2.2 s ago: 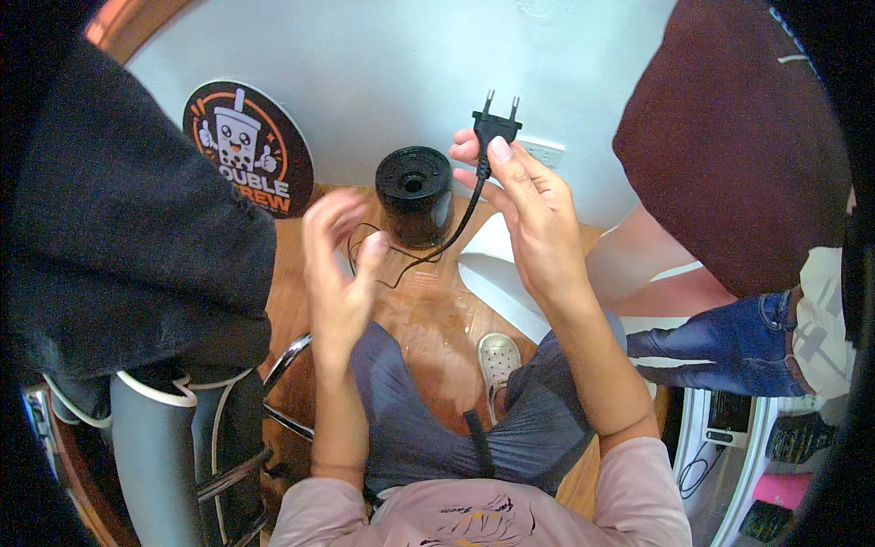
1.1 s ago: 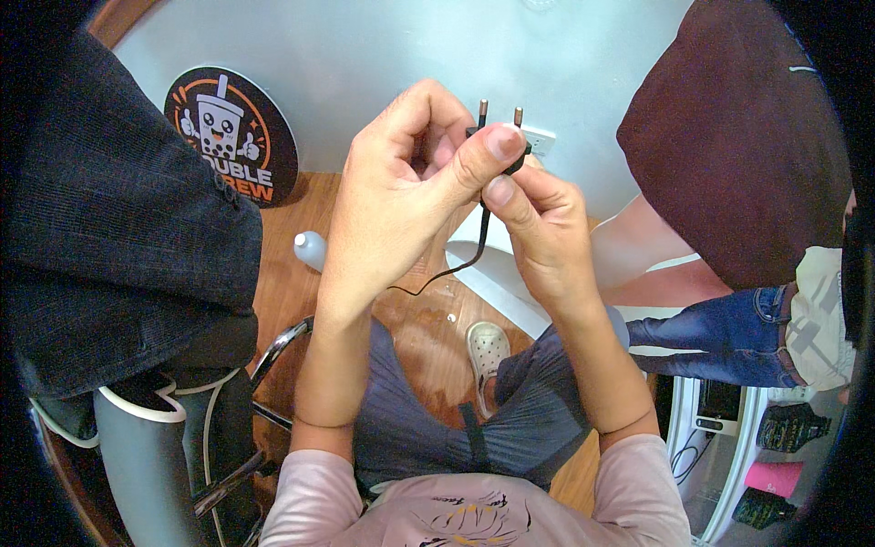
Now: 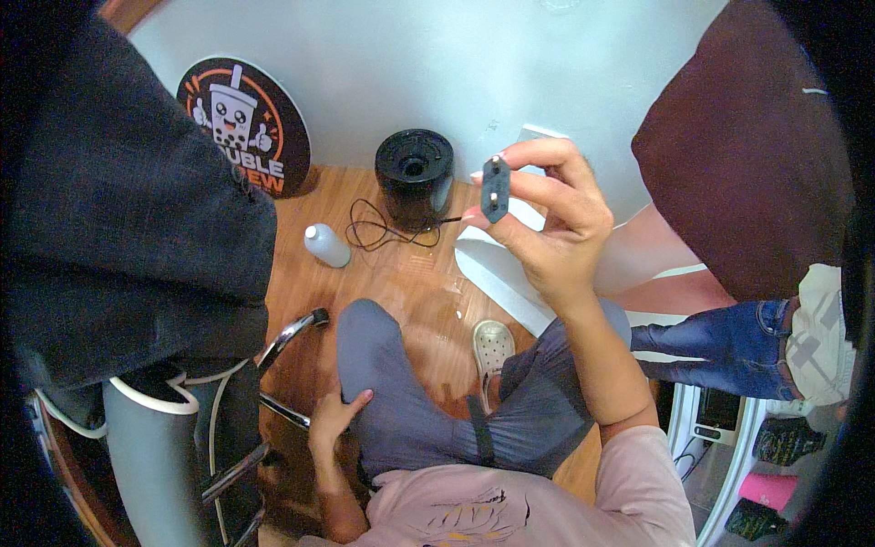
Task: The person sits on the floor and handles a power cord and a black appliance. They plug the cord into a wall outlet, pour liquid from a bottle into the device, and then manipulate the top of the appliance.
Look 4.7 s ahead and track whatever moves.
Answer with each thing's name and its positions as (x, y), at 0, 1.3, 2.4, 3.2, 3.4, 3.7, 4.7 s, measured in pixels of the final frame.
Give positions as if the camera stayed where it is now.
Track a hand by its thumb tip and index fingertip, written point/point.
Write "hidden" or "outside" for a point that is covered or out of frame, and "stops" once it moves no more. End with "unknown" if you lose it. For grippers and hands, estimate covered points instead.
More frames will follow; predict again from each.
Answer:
black power cord with two-pin plug: (495, 189) (406, 135) (529, 165) (530, 144) (533, 144) (531, 142) (526, 138)
left hand: (370, 397)/(341, 380) outside (528, 169)/(535, 179) (531, 148)/(536, 160) (534, 148)/(539, 161) (533, 147)/(538, 162) (524, 142)/(527, 155)
right hand: (469, 220)/(483, 186) (515, 326)/(510, 262) (516, 377)/(516, 313) (508, 398)/(510, 332) (507, 400)/(510, 333) (504, 403)/(504, 339) (516, 402)/(506, 353)

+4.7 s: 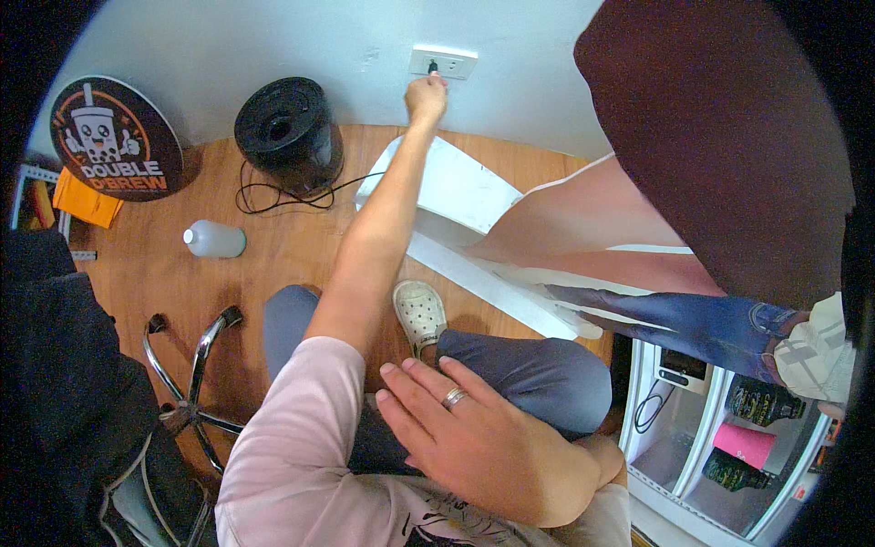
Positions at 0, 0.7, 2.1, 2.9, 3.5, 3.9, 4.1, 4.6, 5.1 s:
black power cord with two-pin plug: (433, 67) (416, 63) (436, 72) stops
black cylindrical humidifier: (288, 134) (288, 134) (288, 134) (323, 150) (307, 142) stops
translucent white plastic bottle: (215, 239) (215, 239) (215, 239) (215, 239) (215, 239) (215, 239) (214, 241) (263, 277) (299, 277)
small white bottle cap: (189, 237) (189, 237) (189, 237) (189, 237) (189, 237) (189, 237) (194, 235) (261, 267) (285, 261)
left hand: (431, 73)/(437, 87) (415, 72)/(412, 89) (256, 122)/(259, 111) (275, 119)/(289, 111) (170, 251)/(155, 243) (237, 247)/(210, 229) (237, 240)/(208, 230) (308, 295)/(281, 243) (338, 306)/(318, 249)
right hand: (419, 451)/(395, 394) (412, 467)/(382, 393) (342, 139)/(365, 115) (362, 82)/(361, 83) (341, 89)/(346, 85) (338, 96)/(370, 82) (344, 104)/(375, 77) (316, 267)/(327, 245) (341, 261)/(336, 244)

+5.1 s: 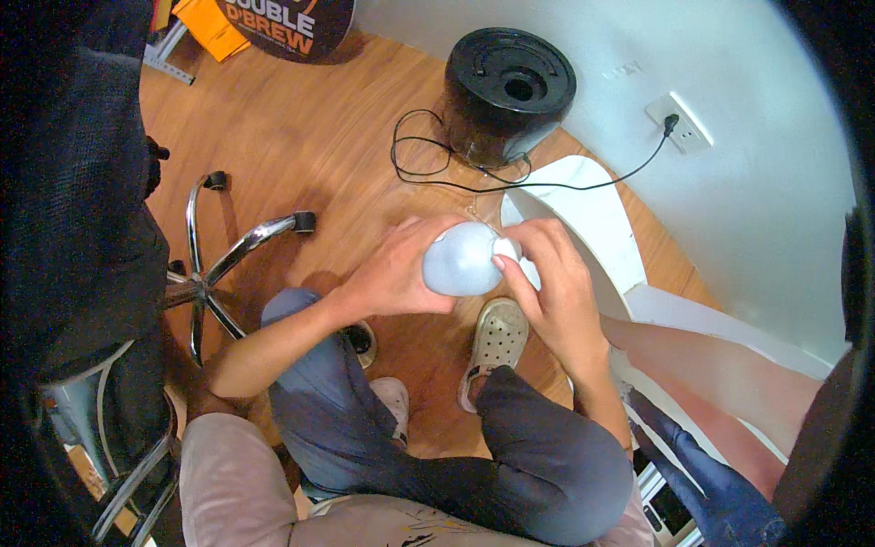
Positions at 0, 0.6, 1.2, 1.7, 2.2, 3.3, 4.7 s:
translucent white plastic bottle: (462, 260) (493, 115) (472, 57) (477, 57) (476, 52) (491, 41) (491, 35)
small white bottle cap: (505, 252) (514, 296) (493, 319) stops
left hand: (451, 298)/(470, 224) (442, 157)/(439, 75) (435, 79)/(465, 18) (440, 79)/(476, 18) (452, 83)/(482, 22) (458, 69)/(501, 26) (469, 47)/(508, 29)
right hand: (503, 261)/(509, 238) (506, 308)/(506, 291) (484, 326)/(491, 313) stops

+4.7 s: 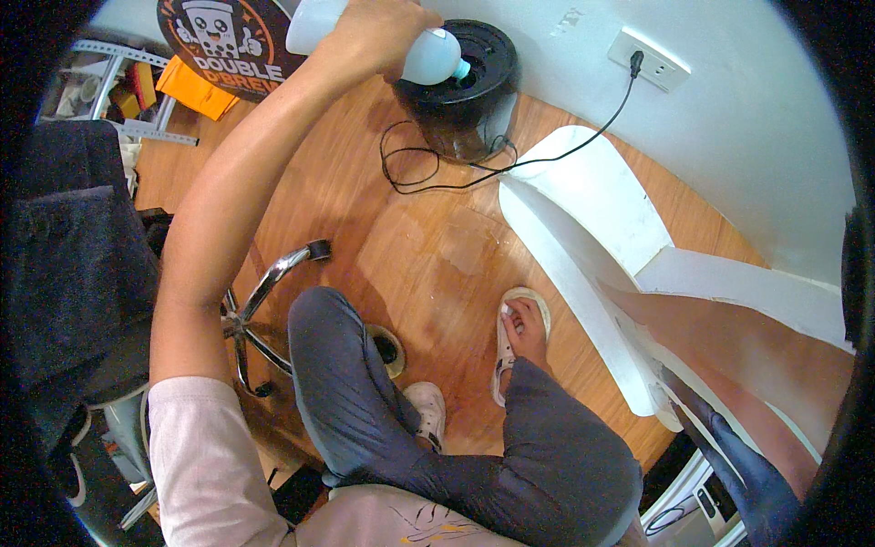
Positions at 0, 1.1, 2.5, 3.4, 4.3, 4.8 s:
translucent white plastic bottle: (386, 44) (389, 54) (318, 168) stops
left hand: (396, 56)/(429, 24) (388, 77)/(420, 22) (332, 166)/(313, 160) (404, 115)/(415, 118) (413, 147)/(417, 128) (409, 204)/(411, 197)

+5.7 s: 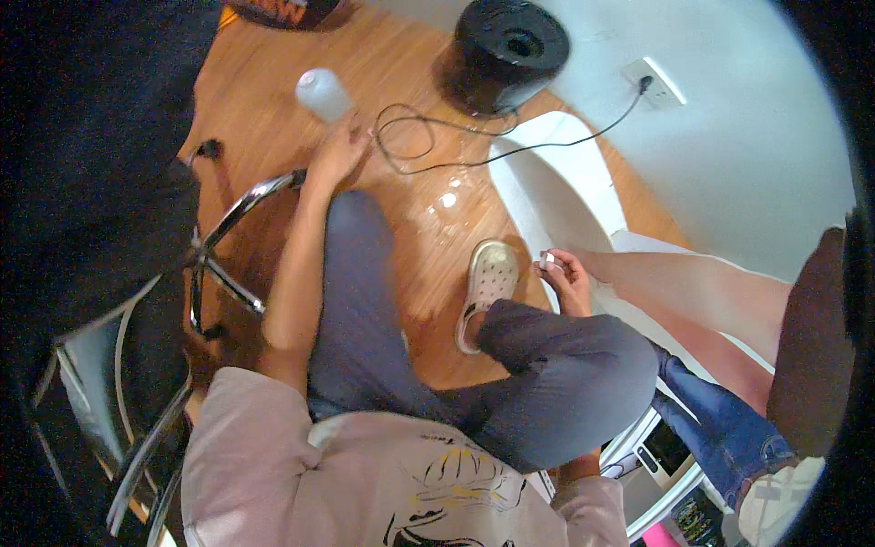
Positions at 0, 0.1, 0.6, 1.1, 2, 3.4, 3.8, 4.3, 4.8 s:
small white bottle cap: (547, 260) (541, 269) (567, 312) (552, 333) hidden hidden hidden hidden (570, 220)
round gold ribbed lid with black nozzle: (348, 296) (348, 296) (348, 296) (342, 280) (536, 30) (521, 31) stops
left hand: (372, 131)/(356, 112) (349, 176)/(329, 157) (317, 273)/(307, 258) (341, 287)/(357, 270) (522, 40)/(557, 2) (512, 36)/(543, 26) (520, 17)/(541, 8) (501, 1)/outside (422, 45)/(427, 54)
right hand: (550, 265)/(551, 251) (548, 272)/(547, 261) (579, 304)/(560, 295) (559, 327)/(548, 316) (525, 310)/(515, 305) (496, 292)/(483, 289) (495, 291)/(483, 289) (510, 305)/(497, 305) (578, 183)/(560, 174)

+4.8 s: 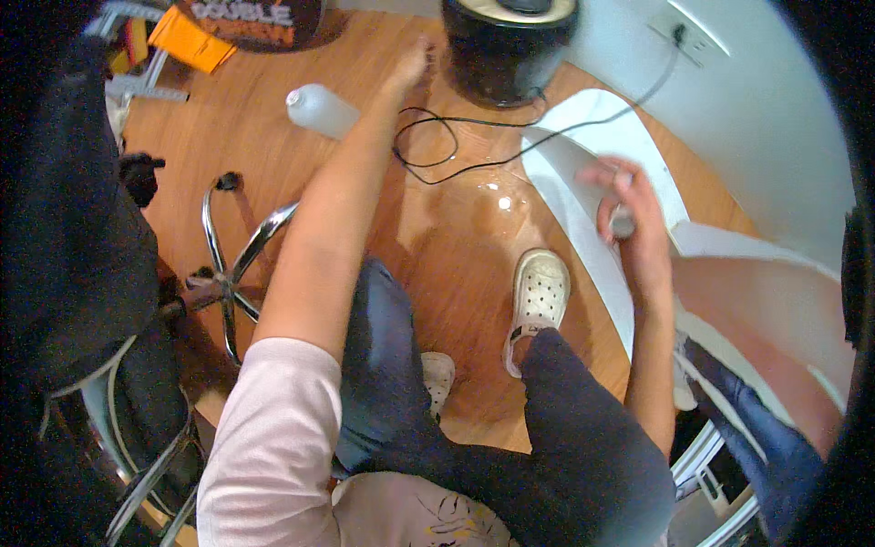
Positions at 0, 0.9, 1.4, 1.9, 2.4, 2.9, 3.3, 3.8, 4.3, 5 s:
black cylindrical humidifier: (506, 48) (507, 34) (515, 36) (527, 37) (525, 44) (499, 43) (485, 42) (457, 18) (451, 15) (446, 16)
small white bottle cap: (622, 223) (578, 66) (605, 58) (609, 70) (614, 81) (592, 53) (571, 33) hidden hidden hidden
round gold ribbed lid with black nozzle: (513, 10) outside (528, 2) (540, 3) (545, 5) (507, 3) (483, 9) outside outside outside
left hand: (425, 38)/(436, 48) (428, 13)/(458, 21) (443, 57)/(464, 54) (489, 85)/(478, 80) (454, 72)/(456, 80) (422, 27)/(456, 23) (413, 53)/(427, 44) (409, 62)/(412, 46) (418, 75)/(408, 67) (396, 22)/(354, 5)
right hand: (626, 172)/(603, 164) (566, 4)/(556, 32) (593, 0)/(584, 25) outside/(587, 2) (603, 29)/(601, 37) (573, 9)/(565, 19) outside/(543, 5) outside outside outside

